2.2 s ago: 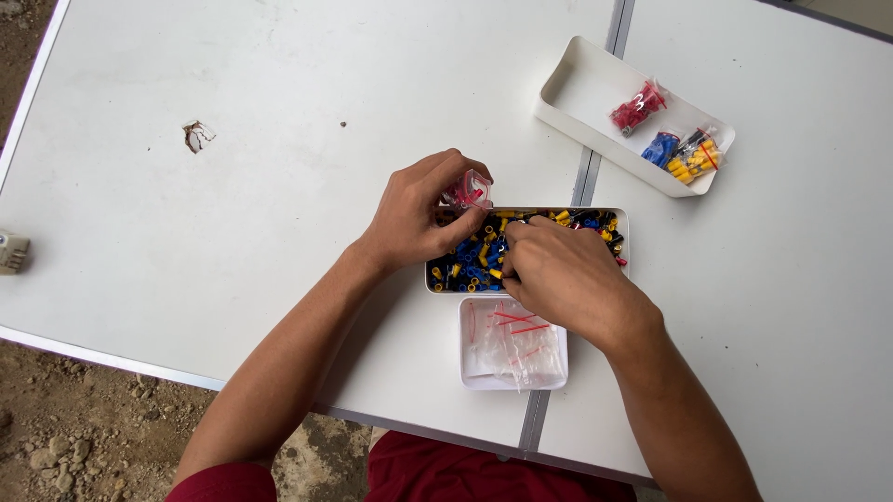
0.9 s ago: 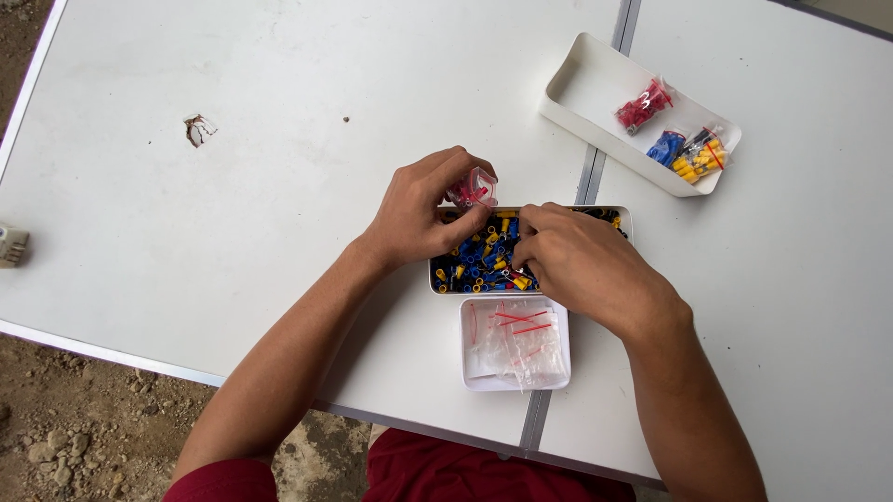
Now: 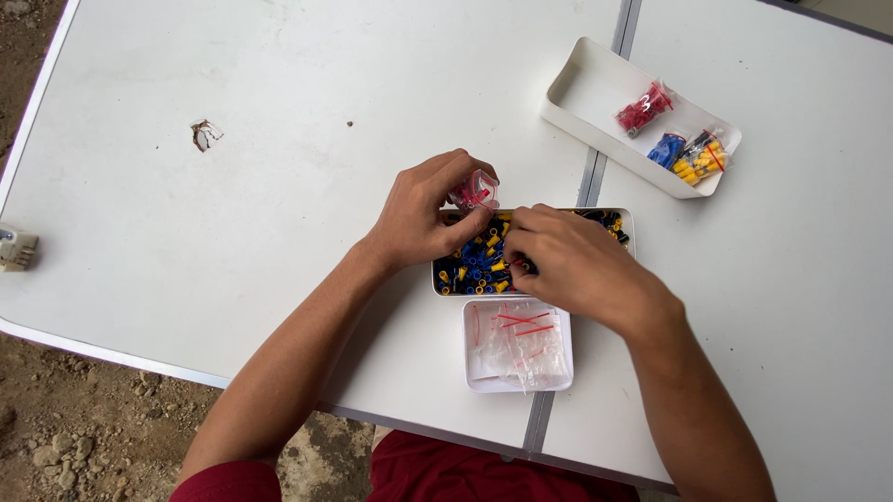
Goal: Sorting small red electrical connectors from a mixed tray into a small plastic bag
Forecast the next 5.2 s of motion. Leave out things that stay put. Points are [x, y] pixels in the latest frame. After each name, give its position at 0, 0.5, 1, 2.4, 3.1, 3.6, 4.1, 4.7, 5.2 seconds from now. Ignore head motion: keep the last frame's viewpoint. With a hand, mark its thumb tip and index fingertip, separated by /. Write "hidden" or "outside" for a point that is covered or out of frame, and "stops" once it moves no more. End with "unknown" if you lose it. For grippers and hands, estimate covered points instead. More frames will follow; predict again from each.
small clear plastic bag of red connectors: [474, 191] [473, 192] [483, 206] [473, 189] [493, 222] [455, 176] [458, 177] stops
small red connector: [522, 265] [529, 242] [497, 204] hidden hidden hidden hidden hidden hidden
small red connector: hidden hidden hidden [508, 266] [508, 222] hidden hidden hidden hidden
left hand: [496, 208]/[490, 181] [492, 209]/[492, 180] [500, 224]/[499, 195] [495, 206]/[486, 180] [505, 235]/[503, 208] [479, 189]/[469, 178] [483, 192]/[473, 172] [488, 195]/[473, 178] [489, 197]/[475, 180]
right hand: [519, 272]/[521, 263] [537, 243]/[517, 236] [508, 207]/[498, 201] [517, 268]/[517, 265] [522, 229]/[523, 220] [487, 237]/[485, 230] [497, 248]/[500, 240] [499, 247]/[507, 244] [518, 242]/[517, 235]

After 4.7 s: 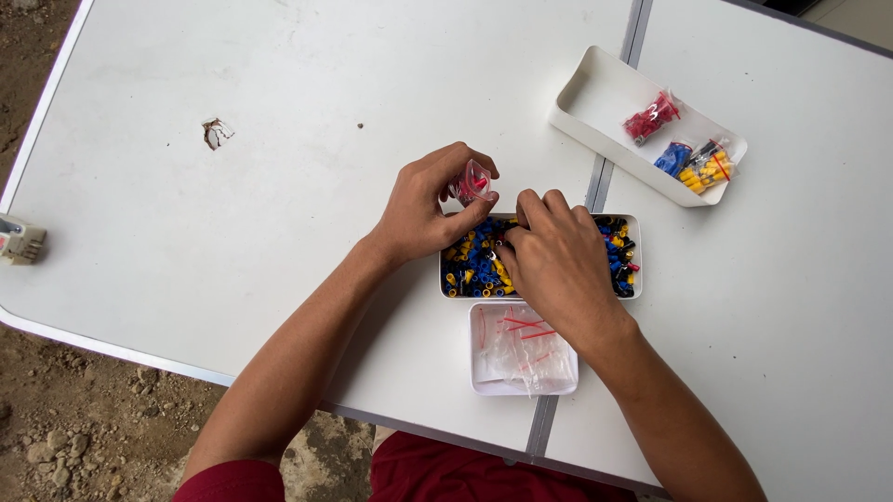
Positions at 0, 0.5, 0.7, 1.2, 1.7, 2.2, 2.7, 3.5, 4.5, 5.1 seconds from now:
small clear plastic bag of red connectors: [472, 183] [473, 185] [482, 199] [491, 205] [498, 207] [497, 210] [495, 211] [459, 159] stops
small red connector: hidden [516, 237] [522, 210] hidden hidden hidden hidden hidden hidden hidden
left hand: [499, 198]/[484, 182] [499, 200]/[486, 183] [504, 217]/[500, 191] [510, 224]/[509, 191] [515, 230]/[517, 191] [517, 231]/[522, 196] [515, 232]/[520, 197] [471, 167]/[477, 173] stops
right hand: [507, 250]/[515, 247] [528, 246]/[527, 239] [532, 217]/[529, 208] [511, 230]/[508, 209] [527, 211]/[516, 206] [519, 228]/[507, 215] [512, 228]/[507, 218] [525, 252]/[517, 258] [487, 255]/[494, 254] [482, 256]/[491, 250]

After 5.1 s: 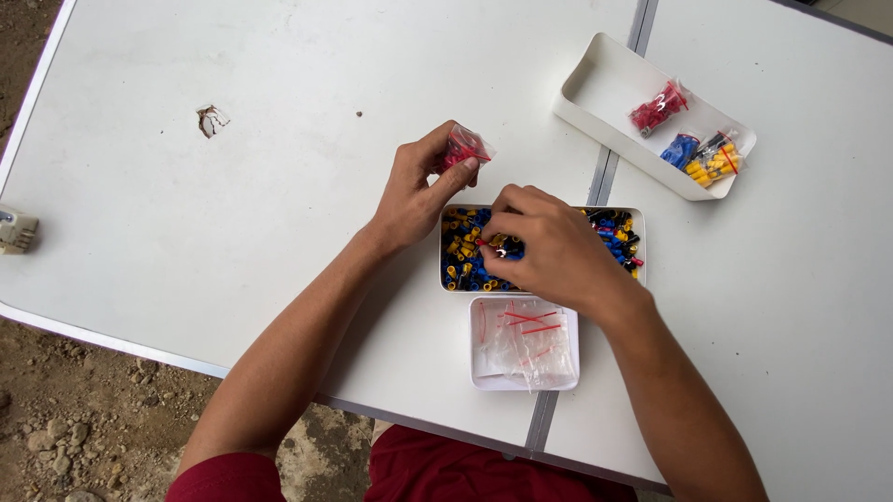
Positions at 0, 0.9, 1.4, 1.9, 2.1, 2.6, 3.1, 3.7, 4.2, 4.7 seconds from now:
small clear plastic bag of red connectors: [463, 149] [483, 192] [477, 182] [457, 162] [456, 160] [456, 162] [457, 164] [458, 164] [461, 166] [491, 203]
small red connector: [481, 243] [530, 184] hidden hidden hidden hidden hidden hidden hidden hidden
small red connector: hidden hidden hidden hidden hidden hidden hidden hidden [488, 229] [514, 193]
left hand: [476, 155]/[481, 163] [509, 215]/[502, 191] [509, 199]/[501, 182] [492, 168]/[478, 166] [490, 168]/[477, 163] [490, 167]/[476, 164] [493, 170]/[479, 169] [494, 170]/[478, 168] [494, 176]/[480, 170] [513, 217]/[504, 199]
right hand: [482, 250]/[491, 245] [531, 189]/[536, 172] [537, 188]/[520, 178] [490, 255]/[479, 251] [494, 258]/[490, 254] [489, 248]/[491, 240] [487, 243]/[489, 235] [491, 240]/[492, 246] [495, 233]/[487, 228] [526, 197]/[517, 186]

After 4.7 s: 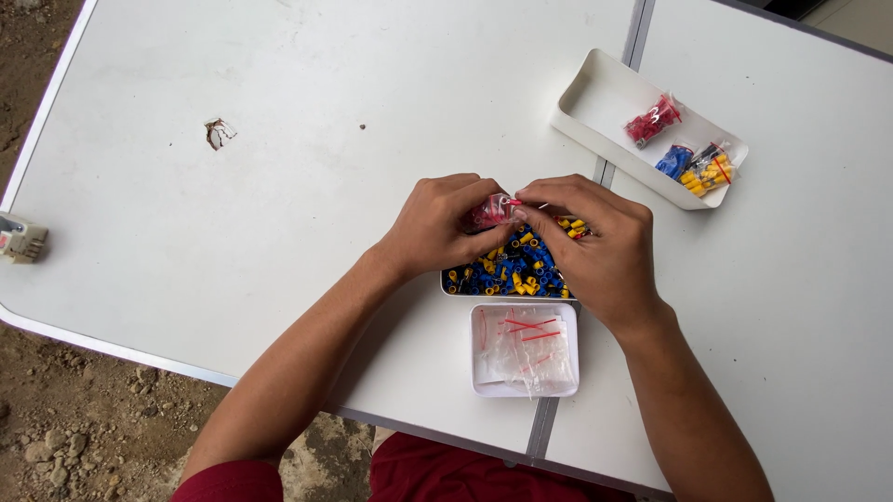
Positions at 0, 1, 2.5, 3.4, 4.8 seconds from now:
small clear plastic bag of red connectors: [491, 212] [468, 182] [484, 209] [456, 177] [477, 215]
left hand: [513, 226]/[504, 208] [500, 187]/[486, 185] [504, 222]/[489, 210] [489, 182]/[474, 186] [506, 232]/[494, 209]
right hand: [526, 206]/[517, 195] [491, 266]/[493, 258] [517, 209]/[510, 200] [483, 259]/[483, 251] [486, 214]/[484, 203]

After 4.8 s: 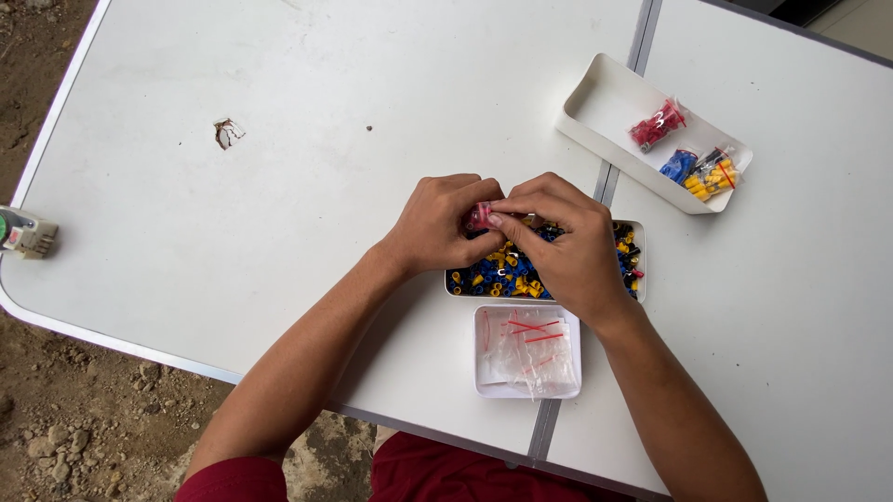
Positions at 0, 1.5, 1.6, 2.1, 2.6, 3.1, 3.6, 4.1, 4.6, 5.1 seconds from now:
small clear plastic bag of red connectors: [481, 216] [454, 179] [455, 178] [458, 178] [479, 210] [483, 206] [471, 190] [455, 170] stops
small red connector: hidden hidden hidden [496, 244] [497, 201] hidden hidden hidden hidden hidden
left hand: [511, 234]/[499, 211] [489, 172]/[478, 184] [490, 173]/[478, 185] [491, 176]/[481, 183] [507, 224]/[490, 215] [510, 220]/[501, 201] [508, 193]/[494, 191] [491, 167]/[475, 172] stops
right hand: [492, 215]/[489, 205] [481, 271]/[480, 270] [481, 272]/[479, 270] [504, 246]/[498, 235] [504, 206]/[506, 195] [495, 218]/[491, 208] [513, 222]/[503, 205] [496, 277]/[483, 272] [503, 267]/[488, 268] [503, 273]/[487, 270]

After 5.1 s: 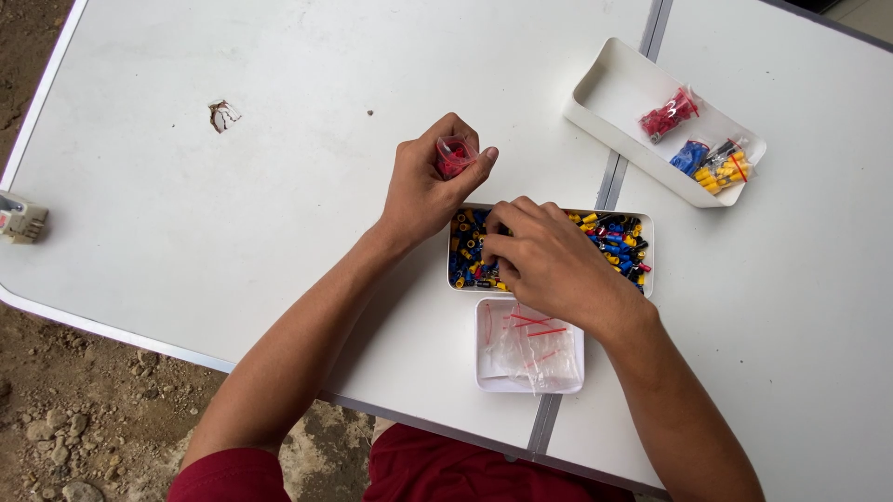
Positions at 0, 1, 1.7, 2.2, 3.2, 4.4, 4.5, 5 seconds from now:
right hand: [505, 265]/[488, 262] [481, 272]/[472, 269] [501, 233]/[493, 221] [491, 248]/[489, 247] [507, 251]/[488, 241] [514, 238]/[511, 233] [527, 237]/[513, 236] [497, 255]/[496, 245]

